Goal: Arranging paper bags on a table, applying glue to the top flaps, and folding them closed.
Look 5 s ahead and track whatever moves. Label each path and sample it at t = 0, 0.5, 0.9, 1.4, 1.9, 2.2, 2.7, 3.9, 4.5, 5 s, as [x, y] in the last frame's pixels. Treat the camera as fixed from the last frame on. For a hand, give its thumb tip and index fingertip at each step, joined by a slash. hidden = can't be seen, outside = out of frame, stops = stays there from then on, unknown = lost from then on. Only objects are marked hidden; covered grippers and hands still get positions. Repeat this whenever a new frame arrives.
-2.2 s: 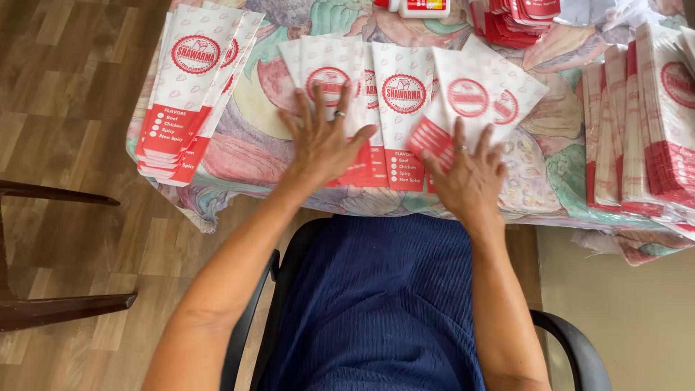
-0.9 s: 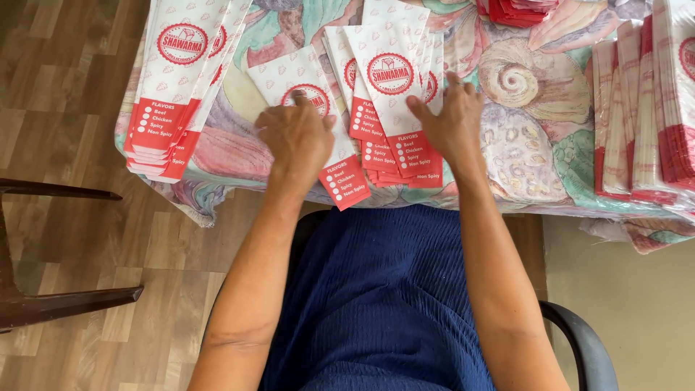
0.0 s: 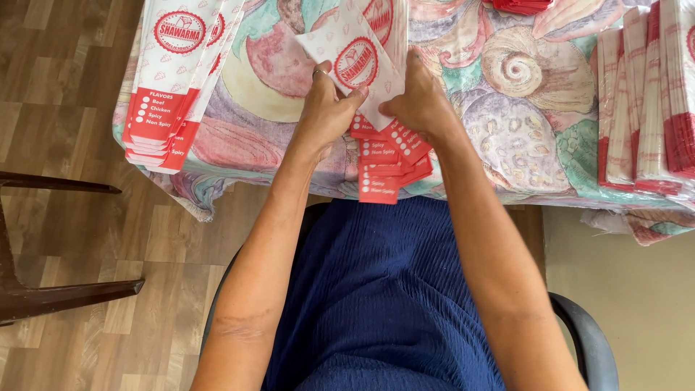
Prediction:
bunch of red and white shawarma paper bags: [378, 92] [379, 79] [388, 76] [402, 73] [416, 103] [396, 120] [401, 119] [400, 122] stops
left hand: [366, 85]/[341, 63] [373, 77]/[350, 74] [380, 83]/[351, 60] [410, 108]/[388, 82] [344, 111]/[322, 54] [354, 107]/[332, 50] [366, 108]/[344, 50] [363, 117]/[339, 57] [357, 110]/[338, 58] [364, 116]/[340, 57]
right hand: [381, 110]/[419, 50] [420, 93]/[429, 70] [431, 157]/[489, 112] [420, 128]/[463, 109] [450, 133]/[481, 113] [502, 125]/[505, 126] [561, 128]/[523, 98] [504, 145]/[513, 142] [490, 150]/[511, 142] [497, 147]/[512, 133]

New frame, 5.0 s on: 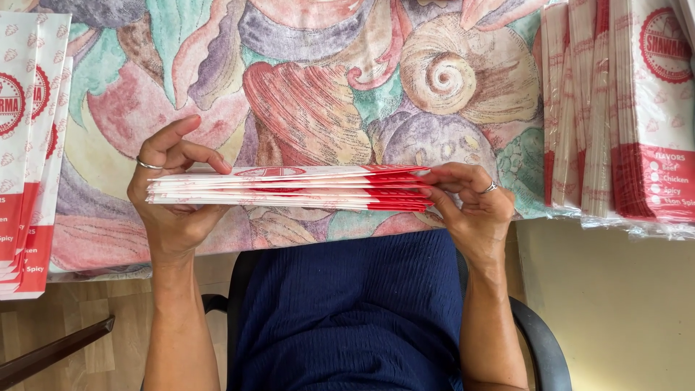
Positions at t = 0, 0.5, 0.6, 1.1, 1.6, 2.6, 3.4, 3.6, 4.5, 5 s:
bunch of red and white shawarma paper bags: [289, 188] [289, 188] [288, 188] [289, 184] [290, 185] [289, 186] [294, 197] [296, 198] [352, 308] outside
left hand: [246, 190]/[194, 122] [248, 192]/[193, 119] [245, 190]/[194, 120] [246, 191]/[194, 118] [248, 191]/[195, 120] [247, 187]/[195, 120] [242, 197]/[193, 133] [253, 198]/[212, 139] outside/[467, 289] outside
right hand: [422, 187]/[436, 172] [432, 189]/[439, 189] [425, 188]/[434, 186] [427, 198]/[430, 203] [420, 200]/[435, 196] [432, 181]/[438, 170] [409, 203]/[415, 188] [392, 215]/[426, 157] [475, 309]/[520, 269] outside

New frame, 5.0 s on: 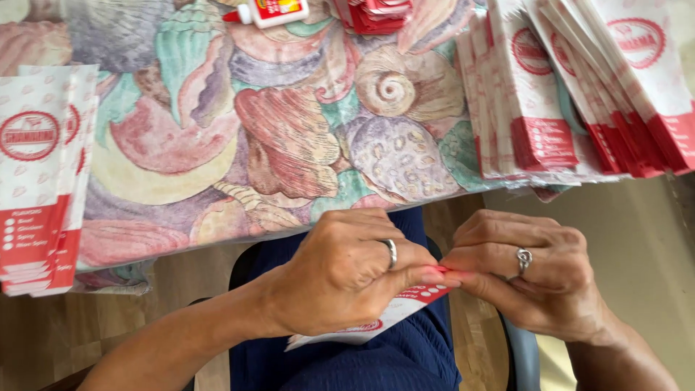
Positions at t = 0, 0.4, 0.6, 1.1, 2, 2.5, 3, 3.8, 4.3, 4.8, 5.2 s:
bunch of red and white shawarma paper bags: [375, 310] [416, 254] [436, 257] [428, 260] hidden hidden hidden hidden hidden hidden hidden
red and white shawarma paper bag: hidden hidden hidden hidden hidden hidden [302, 122] [376, 125] [387, 132] [370, 133] [375, 135]
red and white shawarma paper bag: [28, 165] [28, 165] [28, 165] [28, 165] [28, 165] [28, 165] [281, 131] [357, 128] [364, 140] [345, 144] [349, 146]
red and white shawarma paper bag: hidden hidden hidden hidden hidden hidden [169, 155] [192, 151] stops
red and white shawarma paper bag: hidden hidden hidden hidden hidden hidden [121, 180] [152, 175] stops
left hand: [441, 277]/[437, 268] [435, 242]/[429, 251] [452, 250]/[449, 241] [469, 241]/[470, 233] [388, 91]/[425, 59] [6, 222]/outside [264, 189]/[203, 155] [354, 192]/[354, 154] [365, 186]/[376, 150] [352, 196]/[352, 153] [350, 159]/[333, 126]
right hand: [444, 279]/[445, 266] [503, 276]/[495, 218] [467, 254]/[470, 245] [478, 262]/[480, 213] unknown

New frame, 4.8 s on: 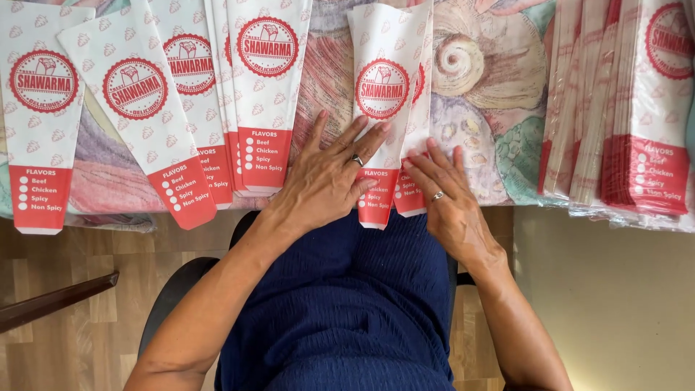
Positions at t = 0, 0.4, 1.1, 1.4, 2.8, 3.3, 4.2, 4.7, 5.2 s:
red and white shawarma paper bag: [416, 114] [420, 117] [453, 99] [462, 50] [453, 100] [452, 102] [506, 98] stops
red and white shawarma paper bag: [380, 117] [386, 122] [397, 120] [394, 135] [344, 119] [344, 119] [404, 112] [400, 100] [400, 101]
left hand: [376, 183]/[387, 133] [384, 140]/[371, 96] [385, 141]/[349, 80] [381, 160]/[361, 115] [439, 196]/[434, 196] [423, 196]/[434, 196] [388, 198]/[398, 185] [392, 208]/[390, 201] [395, 195]/[393, 190]
right hand: [420, 186]/[407, 165] [421, 146]/[438, 113] [433, 137]/[451, 117] [447, 131]/[467, 120] [449, 198]/[460, 199] [470, 199]/[459, 183] [414, 217]/[420, 205] [402, 207]/[407, 201] [403, 197]/[412, 197]

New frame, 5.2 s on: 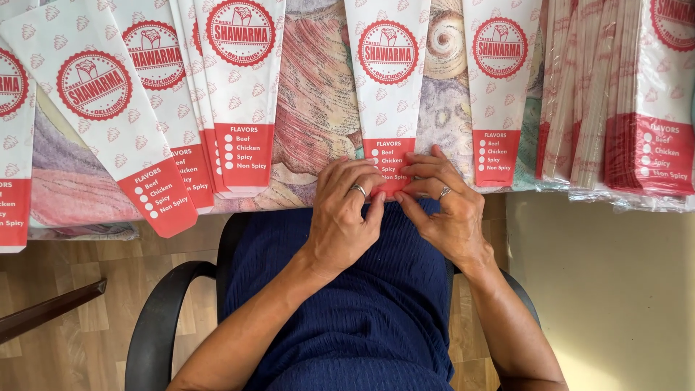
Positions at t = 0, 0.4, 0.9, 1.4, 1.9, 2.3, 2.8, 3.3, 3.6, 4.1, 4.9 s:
red and white shawarma paper bag: [388, 87] [390, 85] [447, 78] [451, 82] stops
red and white shawarma paper bag: [242, 70] [242, 70] [242, 70] [242, 70] [350, 86] [353, 80] [355, 84] [358, 86] [370, 84] [409, 85] [404, 86]
red and white shawarma paper bag: hidden hidden hidden hidden [282, 94] [263, 88] stops
left hand: [386, 188]/[384, 183] [374, 191]/[386, 176] [428, 182]/[449, 156] [393, 177]/[419, 143] [348, 164]/[351, 128] [301, 173]/[309, 156] [358, 199]/[355, 194] [351, 191]/[357, 185] [365, 192]/[387, 167] [395, 192]/[418, 162] [345, 182]/[357, 155]
right hand: [395, 190]/[405, 190] [405, 188]/[405, 185] [493, 176]/[496, 159] [493, 176]/[498, 160] [354, 196]/[354, 177] [360, 202]/[369, 181] [368, 197]/[373, 195] [379, 188]/[379, 188] [452, 180]/[450, 167] [446, 180]/[454, 164] [411, 183]/[414, 174]

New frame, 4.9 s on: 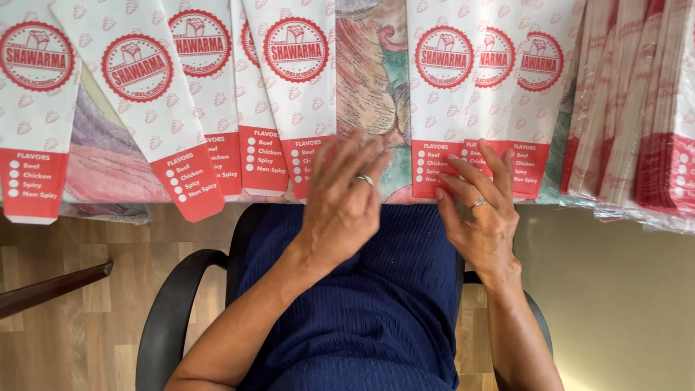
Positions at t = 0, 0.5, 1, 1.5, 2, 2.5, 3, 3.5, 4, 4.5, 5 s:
red and white shawarma paper bag: [302, 84] [363, 83] [361, 96] [489, 58] [419, 104] [389, 77] [388, 74] [384, 83] stops
red and white shawarma paper bag: [257, 78] [302, 61] [299, 54] [289, 67] [293, 68] [293, 68] [293, 68] [293, 68] [293, 68] [309, 76] [326, 81]
left hand: [372, 180]/[388, 155] [376, 177]/[405, 135] [300, 104]/[299, 50] [319, 118]/[296, 68] [358, 69]/[354, 54] [364, 70]/[355, 28] [383, 199]/[378, 178] [379, 195]/[377, 190] [377, 185]/[378, 178] [327, 182]/[341, 152] [342, 193]/[342, 176]
right hand: [437, 187]/[440, 178] [436, 187]/[437, 174] [380, 203]/[367, 189] [584, 134]/[615, 122] [395, 211]/[396, 199] [376, 206]/[375, 186] [382, 201]/[392, 180] [392, 195]/[394, 191] [393, 185]/[394, 181] [403, 190]/[388, 178] [378, 193]/[367, 183]

